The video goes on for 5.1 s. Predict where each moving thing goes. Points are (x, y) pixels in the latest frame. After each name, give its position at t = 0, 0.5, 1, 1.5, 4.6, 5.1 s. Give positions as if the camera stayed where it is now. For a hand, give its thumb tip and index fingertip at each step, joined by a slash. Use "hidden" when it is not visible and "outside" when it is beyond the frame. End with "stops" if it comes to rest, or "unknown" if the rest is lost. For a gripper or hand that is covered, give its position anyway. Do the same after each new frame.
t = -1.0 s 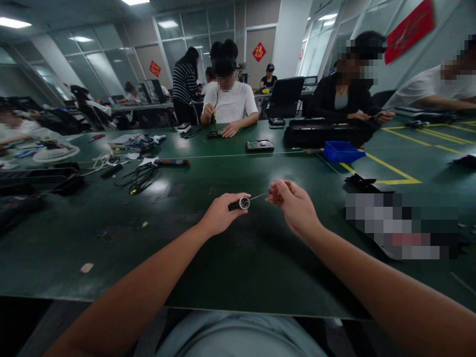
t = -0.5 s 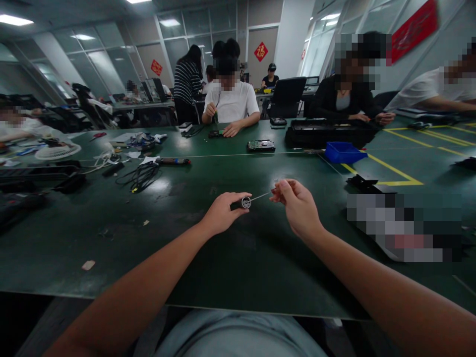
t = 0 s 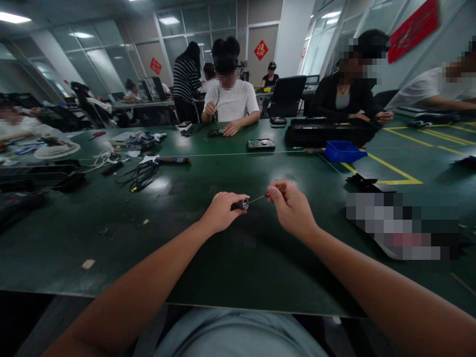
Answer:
left hand: (246, 211)/(250, 198) (245, 213)/(251, 201) (243, 204)/(244, 191) (245, 205)/(243, 196) unknown

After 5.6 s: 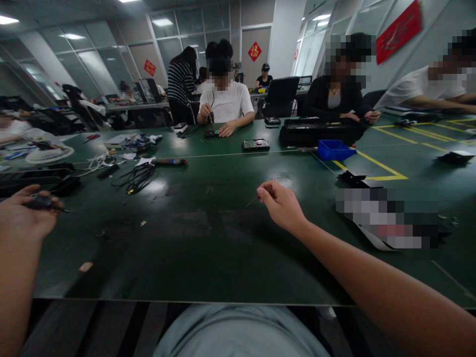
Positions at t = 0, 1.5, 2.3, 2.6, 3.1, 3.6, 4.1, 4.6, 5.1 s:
black cylindrical device with silver rim: (40, 202) (232, 203) stops
left hand: (41, 196)/(39, 189) (234, 208)/(241, 199) (235, 206)/(240, 194) stops

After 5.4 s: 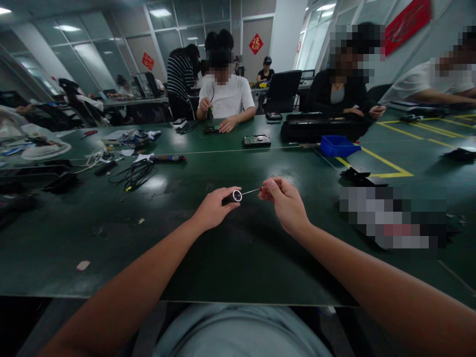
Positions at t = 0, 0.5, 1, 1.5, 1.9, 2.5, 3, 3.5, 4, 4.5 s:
right hand: (267, 180)/(263, 185) (274, 177)/(272, 184) (268, 180)/(265, 183) (261, 190)/(258, 190) (264, 184)/(257, 187) (264, 187)/(257, 185) (264, 185)/(262, 187) (271, 178)/(268, 185) (269, 178)/(266, 184) (265, 183)/(263, 186)

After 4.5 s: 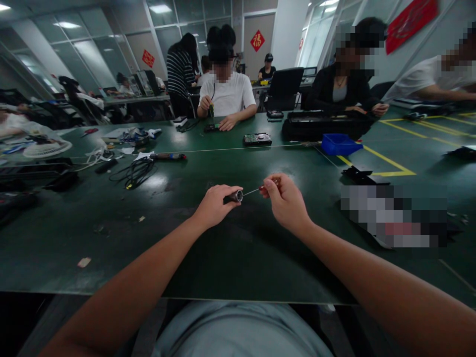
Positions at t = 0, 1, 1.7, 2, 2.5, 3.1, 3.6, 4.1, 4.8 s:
black cylindrical device with silver rim: (234, 196) (233, 196) (232, 196) (232, 195) (232, 197) (231, 196) (225, 186) (217, 183) (206, 180)
left hand: (239, 203)/(243, 190) (238, 202)/(241, 189) (238, 202)/(240, 189) (239, 202)/(241, 189) (239, 203)/(241, 190) (237, 203)/(239, 191) (231, 189)/(231, 180) (238, 202)/(240, 194) (217, 181)/(218, 176)

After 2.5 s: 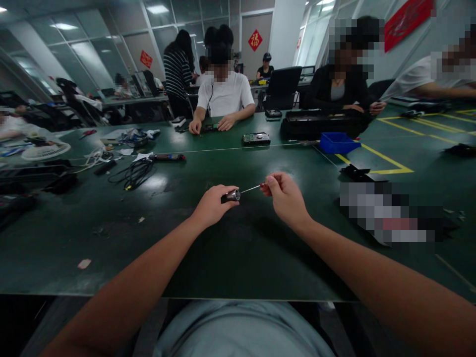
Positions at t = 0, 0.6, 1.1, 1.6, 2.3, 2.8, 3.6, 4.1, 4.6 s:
black cylindrical device with silver rim: (231, 196) (230, 196) (223, 186) (215, 183) (204, 180) (149, 179) (43, 209) (37, 212) (30, 215)
left hand: (237, 202)/(239, 190) (236, 202)/(237, 191) (229, 188)/(229, 180) (237, 202)/(239, 194) (215, 180)/(216, 176) (151, 166)/(155, 169) (48, 206)/(44, 203) unknown

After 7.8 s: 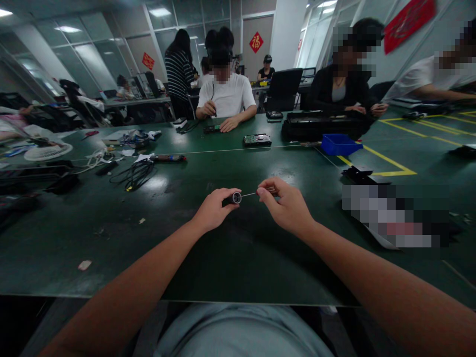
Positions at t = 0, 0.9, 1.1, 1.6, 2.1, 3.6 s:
small red-handled screwdriver: (257, 192) (257, 192) (256, 192) (266, 185) (264, 189) (263, 190)
right hand: (259, 189)/(258, 191) (261, 189)/(259, 188) (259, 190)/(255, 189) (273, 173)/(270, 182) (270, 178)/(266, 184) (265, 184)/(261, 186)

